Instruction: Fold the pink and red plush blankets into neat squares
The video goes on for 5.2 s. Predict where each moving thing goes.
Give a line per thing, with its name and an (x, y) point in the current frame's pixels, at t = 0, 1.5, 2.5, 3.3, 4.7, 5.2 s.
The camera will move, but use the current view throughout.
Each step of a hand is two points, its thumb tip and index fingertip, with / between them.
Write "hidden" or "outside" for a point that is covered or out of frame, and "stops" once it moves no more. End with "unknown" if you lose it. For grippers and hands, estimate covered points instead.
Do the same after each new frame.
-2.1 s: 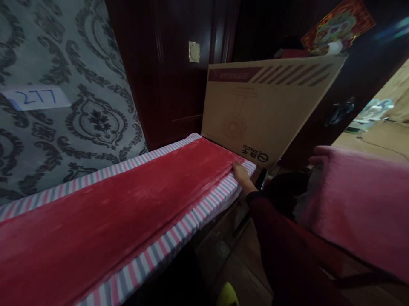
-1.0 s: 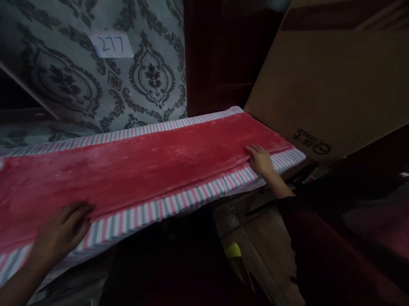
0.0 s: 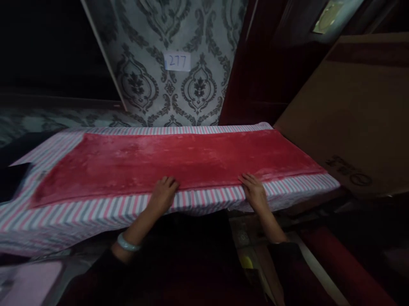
red plush blanket: (185, 160) (203, 158) (169, 158) (181, 156) (207, 154) (214, 155)
left hand: (172, 188)/(178, 186) (53, 212)/(67, 204) (170, 189)/(174, 181) (169, 189)/(173, 182) unknown
right hand: (243, 183)/(236, 178) (242, 189)/(238, 184) (275, 173)/(274, 169) (277, 172)/(276, 169) (303, 164)/(304, 162) (312, 166)/(310, 164)

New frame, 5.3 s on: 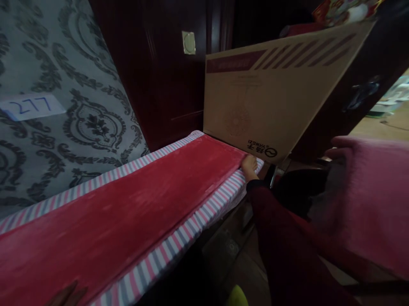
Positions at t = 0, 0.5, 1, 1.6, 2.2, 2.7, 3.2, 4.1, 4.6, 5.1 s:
red plush blanket: (147, 202) (122, 227) stops
right hand: (244, 158)/(243, 157) (235, 162)/(238, 157) (178, 207)/(174, 192) (181, 219)/(175, 208) (159, 249)/(154, 232) (136, 266)/(129, 249) (137, 267)/(130, 250) (135, 212)/(136, 202) (138, 215)/(137, 204) (134, 202)/(134, 192)

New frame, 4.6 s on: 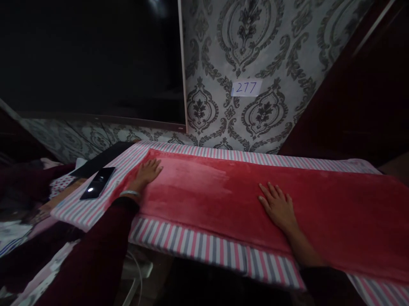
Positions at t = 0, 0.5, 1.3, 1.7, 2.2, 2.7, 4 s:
right hand: (261, 195)/(260, 185) (265, 183)/(263, 174) (255, 185)/(254, 176) (256, 184)/(254, 176) (232, 199)/(229, 187) (227, 205)/(225, 191) (297, 179)/(295, 171)

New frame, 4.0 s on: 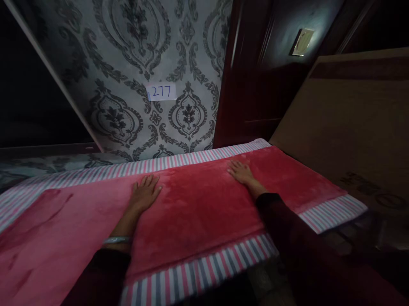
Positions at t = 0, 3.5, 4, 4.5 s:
right hand: (228, 170)/(227, 164) (249, 156)/(247, 151) unknown

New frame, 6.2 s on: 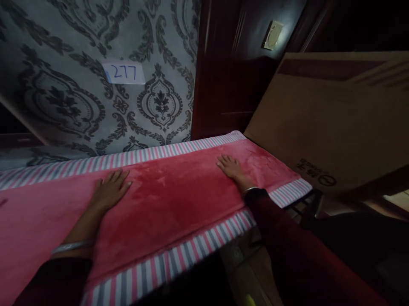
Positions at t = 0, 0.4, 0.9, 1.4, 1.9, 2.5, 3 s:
left hand: (129, 180)/(127, 172) (132, 177)/(128, 172) (157, 213)/(160, 194) unknown
right hand: (218, 163)/(219, 157) (194, 182)/(193, 170) (233, 174)/(232, 165) (246, 165)/(245, 157) (268, 161)/(266, 156) (215, 184)/(211, 174) (204, 194)/(203, 181)

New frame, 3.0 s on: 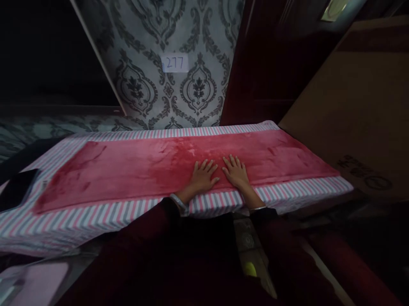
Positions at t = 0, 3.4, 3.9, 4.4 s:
red plush blanket: (190, 163) (204, 161) (203, 162) (201, 164)
left hand: (219, 178)/(217, 166) (66, 191)/(57, 186) unknown

